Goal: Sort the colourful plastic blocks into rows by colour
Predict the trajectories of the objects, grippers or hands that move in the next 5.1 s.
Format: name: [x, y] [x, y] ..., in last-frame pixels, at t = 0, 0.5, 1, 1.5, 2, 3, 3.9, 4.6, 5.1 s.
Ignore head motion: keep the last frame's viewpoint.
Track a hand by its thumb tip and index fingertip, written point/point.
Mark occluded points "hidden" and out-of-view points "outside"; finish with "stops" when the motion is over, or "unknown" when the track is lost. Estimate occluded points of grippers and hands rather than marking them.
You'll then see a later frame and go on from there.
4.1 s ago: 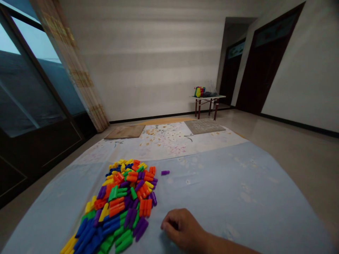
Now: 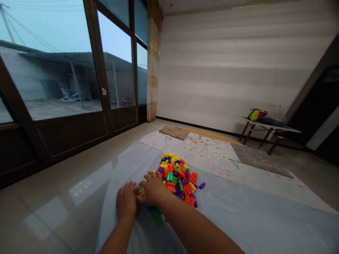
pile of colourful plastic blocks: [174, 183] [182, 187] [198, 197] [200, 187] [196, 197] [194, 199] hidden [205, 199] [209, 205]
left hand: [134, 189]/[135, 184] [137, 187]/[135, 183] [141, 186]/[135, 181] [154, 180]/[152, 173] [155, 180]/[151, 172] [155, 180]/[151, 172] [156, 179]/[151, 171] stops
right hand: [138, 196]/[141, 185] [158, 205]/[161, 193] [201, 210]/[200, 203] [156, 173]/[158, 162] [180, 194]/[183, 189] [181, 170]/[180, 165] unknown

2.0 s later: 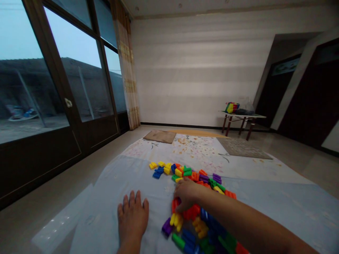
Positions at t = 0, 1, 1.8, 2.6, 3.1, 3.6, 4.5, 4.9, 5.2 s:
pile of colourful plastic blocks: [195, 208] [194, 210] hidden [205, 208] [211, 215] [199, 210] [196, 209] [198, 215] [197, 217]
left hand: [144, 202]/[138, 193] [144, 202]/[138, 192] [144, 201]/[138, 192] [144, 199]/[137, 191] [144, 197]/[136, 190] [142, 200]/[136, 190] [140, 197]/[135, 189] [139, 215]/[134, 204] [139, 233]/[132, 219]
right hand: [177, 213]/[179, 204] [174, 180]/[171, 174] unknown

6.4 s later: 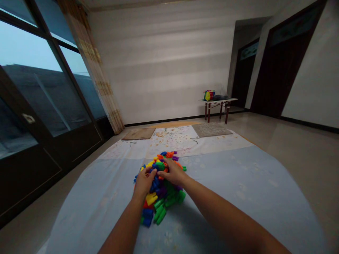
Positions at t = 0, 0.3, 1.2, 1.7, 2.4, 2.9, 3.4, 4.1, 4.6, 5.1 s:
pile of colourful plastic blocks: [160, 186] [160, 184] [162, 186] [161, 186] [160, 191] [160, 191] [161, 192] [159, 196] stops
left hand: [155, 170]/[153, 169] [147, 184]/[142, 179] [133, 193]/[133, 189] [131, 196]/[134, 194] [130, 196]/[133, 194] [130, 196]/[134, 194] [130, 196]/[134, 195] [124, 197]/[131, 193] [124, 196]/[131, 194] [124, 199]/[130, 196]
right hand: [159, 174]/[162, 160] [176, 176]/[176, 165] [179, 166]/[178, 162] [161, 153]/[166, 150] [162, 160]/[164, 161] [163, 155]/[164, 160] [165, 151]/[166, 157] [192, 167]/[187, 169] [191, 179]/[188, 179] [187, 187]/[184, 183]

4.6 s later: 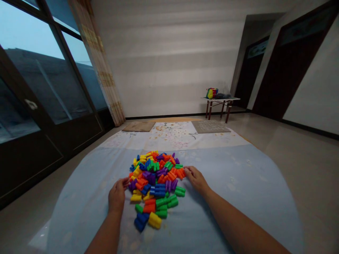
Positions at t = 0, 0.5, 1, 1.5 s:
right hand: [185, 170]/[183, 170] [181, 177]/[179, 173] [183, 172]/[181, 171] [178, 185]/[171, 174]

